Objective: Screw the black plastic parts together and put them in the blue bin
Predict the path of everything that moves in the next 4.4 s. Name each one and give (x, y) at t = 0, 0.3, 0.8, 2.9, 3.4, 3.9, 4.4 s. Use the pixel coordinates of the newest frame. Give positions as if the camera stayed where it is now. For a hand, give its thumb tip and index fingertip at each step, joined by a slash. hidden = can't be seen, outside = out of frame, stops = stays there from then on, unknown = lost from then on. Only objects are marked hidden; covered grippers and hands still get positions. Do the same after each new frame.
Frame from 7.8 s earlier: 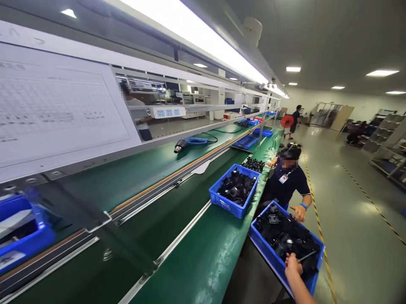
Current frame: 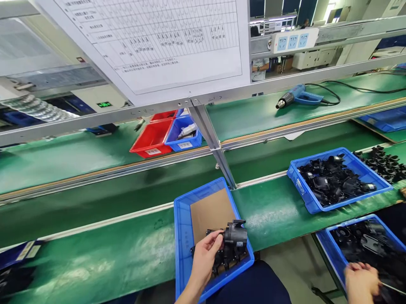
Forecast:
red-handled screwdriver: (384, 285) (289, 229) (278, 231) (325, 232) outside (387, 275) (271, 229)
black plastic pump assembly: (233, 236) (255, 249) (272, 262) (310, 236) outside hidden hidden
black plastic pump assembly: hidden hidden hidden hidden hidden (234, 228) (263, 251)
left hand: (223, 236)/(225, 233) (240, 247)/(242, 241) (254, 264)/(263, 258) unknown
right hand: (361, 257)/(357, 263) (289, 239)/(281, 245) (286, 254)/(281, 271) (322, 244)/(316, 241) outside (363, 259)/(359, 271) (265, 250)/(265, 234)

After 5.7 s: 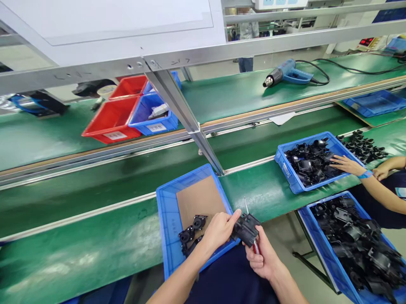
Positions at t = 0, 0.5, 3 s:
red-handled screwdriver: (252, 231) (247, 220) (260, 213)
black plastic pump assembly: (246, 229) (248, 233) (240, 236)
left hand: (240, 210)/(229, 234) (242, 215)/(232, 238) (236, 257)/(230, 218)
right hand: (252, 223)/(246, 244) (258, 226)/(246, 249) (257, 235)/(243, 224)

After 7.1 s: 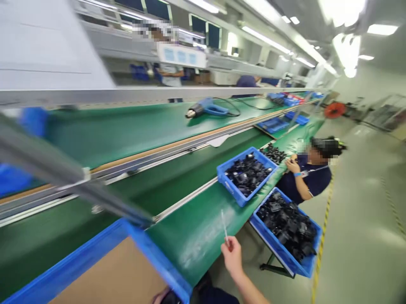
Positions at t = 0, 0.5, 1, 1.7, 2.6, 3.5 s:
red-handled screwdriver: (226, 231) (222, 243) (186, 257) (198, 255) (201, 286) (210, 256)
black plastic pump assembly: hidden hidden (186, 290) (177, 296) outside (186, 280)
right hand: (223, 244)/(224, 242) (217, 256)/(222, 255) outside/(186, 280) (198, 276)/(193, 280) outside (190, 294)/(204, 274)

